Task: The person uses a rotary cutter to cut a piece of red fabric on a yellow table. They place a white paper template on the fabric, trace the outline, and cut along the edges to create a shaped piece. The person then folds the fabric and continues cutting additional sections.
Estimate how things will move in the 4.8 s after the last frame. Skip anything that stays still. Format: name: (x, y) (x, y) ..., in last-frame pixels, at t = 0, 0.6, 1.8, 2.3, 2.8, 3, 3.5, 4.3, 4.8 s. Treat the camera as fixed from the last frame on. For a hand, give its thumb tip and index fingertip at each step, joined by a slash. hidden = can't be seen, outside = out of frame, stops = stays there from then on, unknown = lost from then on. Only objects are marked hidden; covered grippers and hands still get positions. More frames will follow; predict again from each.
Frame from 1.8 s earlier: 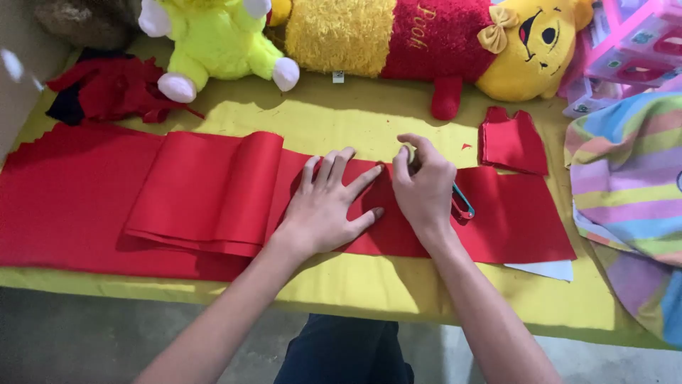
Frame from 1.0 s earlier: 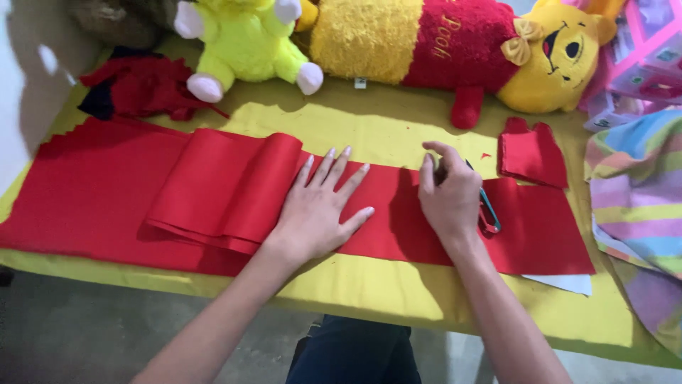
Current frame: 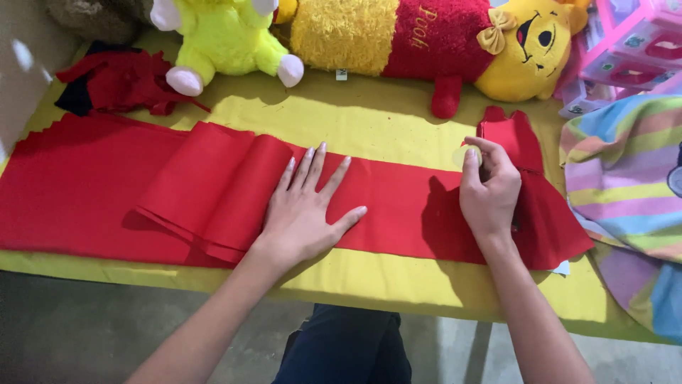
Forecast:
long red fabric strip: (373, 203) (370, 204) (323, 197) stops
round pale yellow tailor's chalk: (466, 157) (449, 162) (438, 166) (429, 177) (432, 220) (436, 238) (452, 181) (436, 164) (436, 164)
small thread snips: (497, 207) (497, 207) (497, 207) (497, 207) (497, 207) (497, 207) (497, 207) (506, 180) (524, 183)
left hand: (362, 211)/(342, 162) (359, 213)/(343, 161) (417, 217)/(417, 170) (411, 211)/(417, 170) (414, 210)/(415, 172) (414, 211)/(415, 172) (419, 222)/(414, 172) (421, 218)/(406, 165) (429, 188)/(417, 166)
right hand: (475, 153)/(468, 139) (447, 159)/(440, 147) (435, 157)/(432, 145) (431, 175)/(426, 164) (432, 219)/(429, 205) (438, 238)/(431, 222) (457, 176)/(451, 166) (495, 187)/(493, 186) (473, 184)/(491, 172)

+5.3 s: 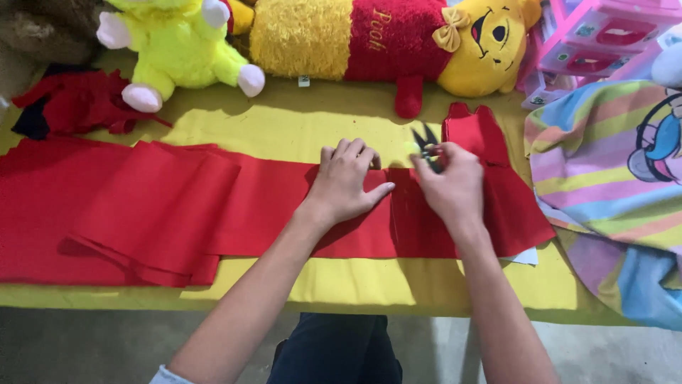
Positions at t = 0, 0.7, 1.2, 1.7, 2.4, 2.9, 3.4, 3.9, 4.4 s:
long red fabric strip: (298, 203) (302, 199) (300, 200) (292, 204) (335, 206) (287, 206) stops
round pale yellow tailor's chalk: (444, 173) (515, 186) (516, 188) (510, 189) (538, 187) (562, 173) (463, 170) (446, 172) (453, 173)
small thread snips: (428, 149) (544, 184) (551, 177) (540, 171) (585, 187) (593, 197) (490, 168) (469, 180) (470, 176)
white paper template: (524, 257) (524, 257) (524, 257) (524, 257) (529, 292) (415, 157) (385, 193) (375, 188) (373, 199)
left hand: (387, 187)/(375, 168) (383, 178)/(378, 166) (378, 169)/(386, 171) (370, 171)/(376, 165) (506, 331)/(517, 285) (395, 195)/(415, 177) (379, 229)/(386, 203) (380, 233)/(376, 198) (386, 216)/(378, 180)
right hand: (412, 161)/(424, 154) (522, 190)/(538, 203) (516, 184)/(536, 192) (503, 194)/(526, 194) (538, 184)/(561, 201) (561, 169)/(564, 193) (462, 165)/(471, 183) (441, 169)/(451, 190) (454, 169)/(461, 194)

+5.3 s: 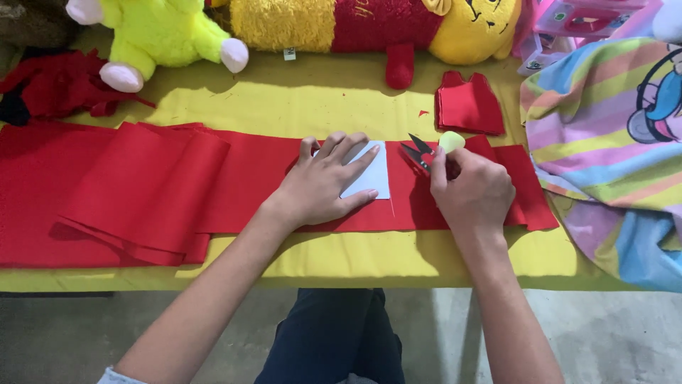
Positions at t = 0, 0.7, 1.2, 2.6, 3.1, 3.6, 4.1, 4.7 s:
round pale yellow tailor's chalk: (451, 142) (409, 142) (391, 146) (413, 174) (412, 173) (410, 172) (400, 175) (394, 176)
small thread snips: (420, 155) hidden hidden (394, 169) stops
white paper template: (367, 172) (367, 172) (367, 172) (367, 172) (368, 204) (367, 189) stops
left hand: (371, 194)/(372, 156) (369, 196)/(372, 155) (368, 194)/(371, 155) (368, 199)/(366, 159) (375, 229)/(370, 187) (373, 212)/(372, 168) (375, 216)/(373, 174) (374, 218)/(374, 176)
right hand: (443, 152)/(448, 173) (405, 141)/(411, 132) (395, 140)/(393, 130) (414, 173)/(412, 163) (413, 174)/(411, 163) (411, 173)/(409, 161) (403, 174)/(398, 161) (396, 174)/(389, 164)

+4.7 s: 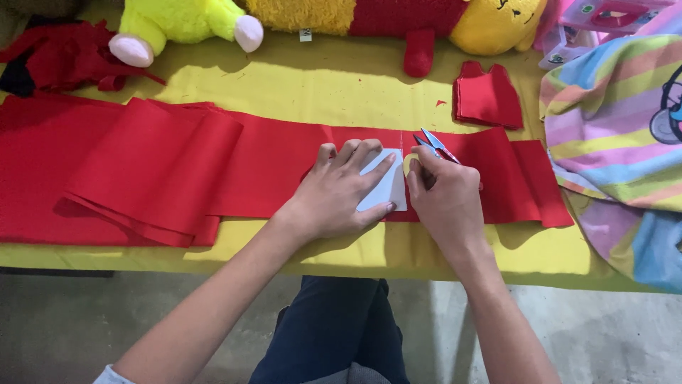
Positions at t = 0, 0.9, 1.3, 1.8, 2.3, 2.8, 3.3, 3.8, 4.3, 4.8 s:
round pale yellow tailor's chalk: (410, 164) (422, 194) (418, 184) (412, 184) (412, 214) (474, 174) (468, 143) stops
small thread snips: (440, 150) (440, 150) (440, 150) (440, 150) (440, 150) (440, 150) (440, 150) (440, 150) (522, 129) (488, 174)
white paper template: (382, 181) (381, 190) (382, 203) (383, 204) (383, 204) (372, 203) (469, 172) (547, 140) (546, 147) (546, 147)
left hand: (390, 207)/(390, 163) (388, 218)/(386, 170) (390, 228)/(385, 181) (392, 230)/(388, 183) (392, 228)/(387, 182) (387, 231)/(375, 178) (493, 208)/(489, 194) (412, 153)/(401, 115) (391, 145)/(395, 118) (399, 209)/(399, 176)
right hand: (416, 162)/(409, 151) (428, 194)/(421, 177) (426, 181)/(418, 170) (418, 181)/(412, 166) (415, 216)/(408, 201) (486, 175)/(479, 157) (502, 164)/(472, 181) (543, 160)/(570, 146) (478, 163)/(478, 166) (450, 188)/(445, 176)

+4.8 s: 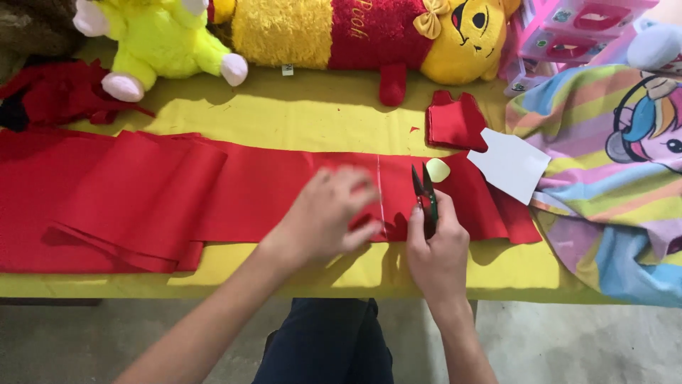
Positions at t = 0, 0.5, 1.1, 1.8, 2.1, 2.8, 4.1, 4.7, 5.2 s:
long red fabric strip: (282, 194) (294, 195) (294, 193) (288, 181) (291, 177) (287, 179) (286, 174) (294, 173) (294, 171)
small thread snips: (425, 198) (441, 206) (414, 219) (404, 231) (379, 196) (391, 181) (381, 184) stops
left hand: (378, 229)/(376, 198) (368, 229)/(362, 236) (378, 236)/(365, 238) (374, 184)/(369, 156) (376, 170)/(371, 142) (364, 162)/(364, 138) (366, 170)/(354, 127) (370, 172)/(375, 149) (376, 176)/(373, 150)
right hand: (422, 208)/(418, 197) (432, 211)/(422, 204) (398, 223)/(391, 233) (395, 235)/(387, 220) (380, 212)/(362, 229) (385, 191)/(373, 187) (385, 199)/(373, 230) (395, 187)/(375, 221) (391, 188)/(372, 218)

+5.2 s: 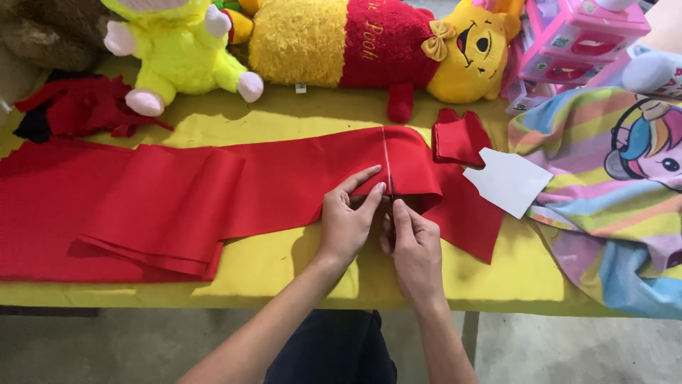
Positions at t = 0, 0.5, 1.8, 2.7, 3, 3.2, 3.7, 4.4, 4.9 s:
long red fabric strip: (303, 182) (304, 180) (306, 181) (301, 178) (300, 180) (300, 181) (303, 180) (302, 172) (298, 160)
small thread snips: (392, 201) (393, 197) (392, 194) (389, 190) (389, 190) (390, 191) (389, 190) (391, 165) (391, 144)
left hand: (385, 189)/(382, 164) (383, 190)/(382, 166) (387, 185)/(383, 166) (386, 184)/(380, 166) (387, 185)/(380, 166) (386, 185)/(379, 166) (385, 183)/(375, 161) (385, 162)/(374, 140) (383, 150)/(376, 121)
right hand: (399, 200)/(381, 229) (400, 199)/(383, 233) (398, 200)/(381, 231) (396, 197)/(379, 231) (395, 198)/(379, 227) (396, 197)/(379, 228) (395, 196)/(380, 225) (397, 170)/(383, 200) (398, 149)/(386, 180)

